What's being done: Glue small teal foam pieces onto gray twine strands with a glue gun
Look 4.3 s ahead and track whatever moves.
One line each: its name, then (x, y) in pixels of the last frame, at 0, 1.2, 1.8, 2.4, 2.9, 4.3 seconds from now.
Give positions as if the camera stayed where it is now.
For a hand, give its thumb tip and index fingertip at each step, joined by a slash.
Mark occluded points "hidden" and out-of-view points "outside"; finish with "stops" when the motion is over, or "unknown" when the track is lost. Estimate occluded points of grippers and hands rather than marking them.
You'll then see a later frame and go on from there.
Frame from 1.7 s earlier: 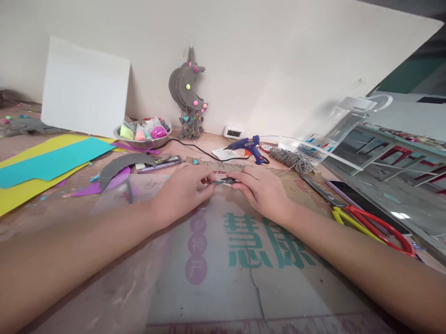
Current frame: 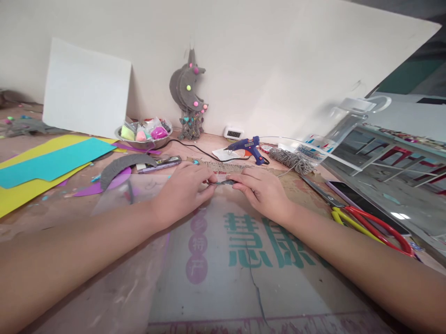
gray twine strand: hidden hidden (221, 180) (217, 181) (216, 186) (215, 189)
pink utility knife: (234, 183) (233, 185) (237, 171) (228, 174) stops
left hand: (212, 186)/(214, 185) (214, 186)/(215, 187) (217, 186)/(215, 189) (221, 183)/(215, 188) (219, 174)/(219, 183) (213, 173)/(213, 180)
right hand: (236, 186)/(227, 177) (236, 186)/(224, 179) (240, 174)/(231, 162) (228, 179)/(224, 183) (228, 180)/(226, 186) (227, 181)/(227, 188)

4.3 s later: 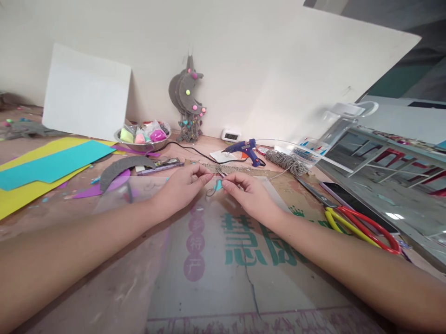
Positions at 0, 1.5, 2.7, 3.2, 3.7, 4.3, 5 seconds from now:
small teal foam piece: (218, 186) (219, 184) (219, 182) (215, 190) (223, 191) (219, 176) (217, 174)
gray twine strand: (212, 190) (210, 189) (217, 178) (217, 183) (219, 186) (215, 183) (214, 182)
left hand: (210, 174)/(210, 181) (208, 172)/(207, 181) (217, 178)/(209, 194) (218, 179)/(215, 189) (219, 188)/(220, 194) (214, 176)/(212, 182) (217, 174)/(212, 183)
right hand: (224, 183)/(223, 189) (224, 181)/(224, 188) (227, 178)/(226, 186) (222, 186)/(220, 192) (225, 181)/(223, 188) (216, 193)/(216, 201) (219, 186)/(214, 190)

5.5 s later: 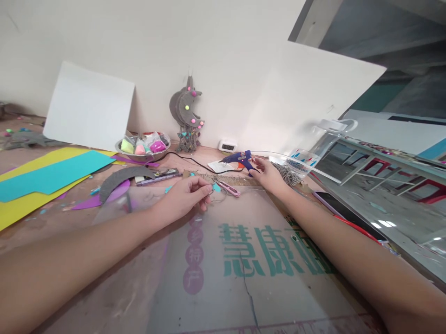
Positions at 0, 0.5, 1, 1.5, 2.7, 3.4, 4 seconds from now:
blue hot glue gun: (242, 159) (244, 158) (253, 156) (256, 190) (244, 195) stops
left hand: (215, 187)/(209, 194) (213, 186)/(209, 194) (211, 183)/(207, 190) (208, 179)/(204, 188) stops
right hand: (249, 170)/(252, 160) (238, 166)/(240, 166) (243, 165)/(241, 165) (242, 196)/(245, 197) (233, 202)/(240, 202) (234, 202)/(244, 204) (234, 201)/(246, 204)

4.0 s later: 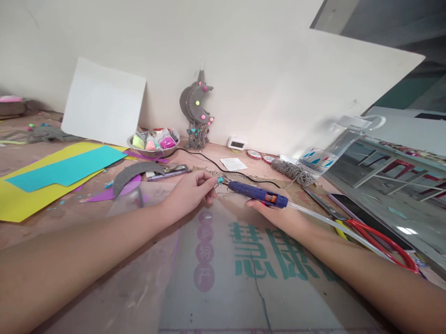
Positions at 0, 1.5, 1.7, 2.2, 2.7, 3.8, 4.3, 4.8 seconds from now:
small teal foam piece: (220, 180) (218, 178) (220, 178) (221, 178) (220, 178) (224, 187) (228, 185) (227, 184)
blue hot glue gun: (258, 194) (273, 181) (282, 152) (256, 156) stops
left hand: (219, 178)/(215, 187) (217, 174)/(212, 182) (217, 176)/(212, 184) (217, 175)/(214, 183) (218, 177)/(213, 186) (221, 185)/(216, 193) (224, 187)/(223, 191) (224, 195)/(223, 200)
right hand: (245, 200)/(257, 204) (260, 185)/(259, 191) (269, 159)/(262, 168) (249, 161)/(254, 164) (258, 180)/(257, 173) (230, 186)/(229, 191) (232, 185)/(231, 191) (233, 183)/(232, 189)

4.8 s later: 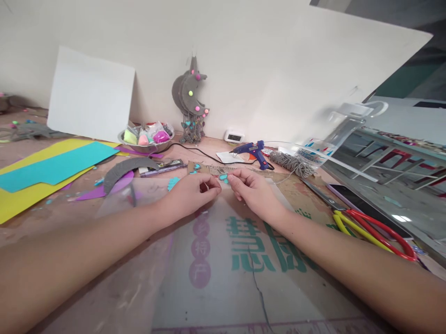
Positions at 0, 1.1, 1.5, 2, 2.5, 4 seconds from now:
small teal foam piece: (223, 177) (222, 183) (221, 186) stops
left hand: (220, 189)/(219, 194) (219, 181)/(220, 188) (220, 182)/(221, 184) (220, 184)/(220, 187) (219, 188)/(218, 192) (214, 178)/(215, 186)
right hand: (229, 176)/(228, 182) (227, 181)/(224, 186) (225, 183)/(222, 189) stops

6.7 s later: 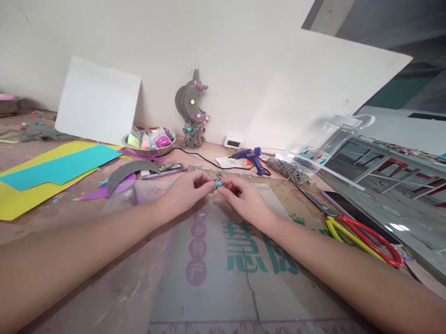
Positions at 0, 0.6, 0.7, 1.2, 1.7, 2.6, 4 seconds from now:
small teal foam piece: (217, 185) (219, 188) (218, 186) (218, 185) (209, 176) (210, 177) (212, 180)
gray twine strand: (216, 188) (219, 187) (218, 187) (219, 181) (216, 173) (217, 175) (215, 182)
left hand: (216, 183)/(213, 189) (217, 188)/(217, 191) (216, 190)/(219, 190) (215, 185)/(212, 191) (207, 178)/(204, 185) (208, 179)/(203, 187) (209, 180)/(208, 186)
right hand: (220, 189)/(217, 186) (221, 189)/(220, 192) (221, 189)/(223, 194) (229, 180)/(224, 172) (240, 174)/(238, 168) (231, 183)/(228, 178) (228, 186)/(224, 187)

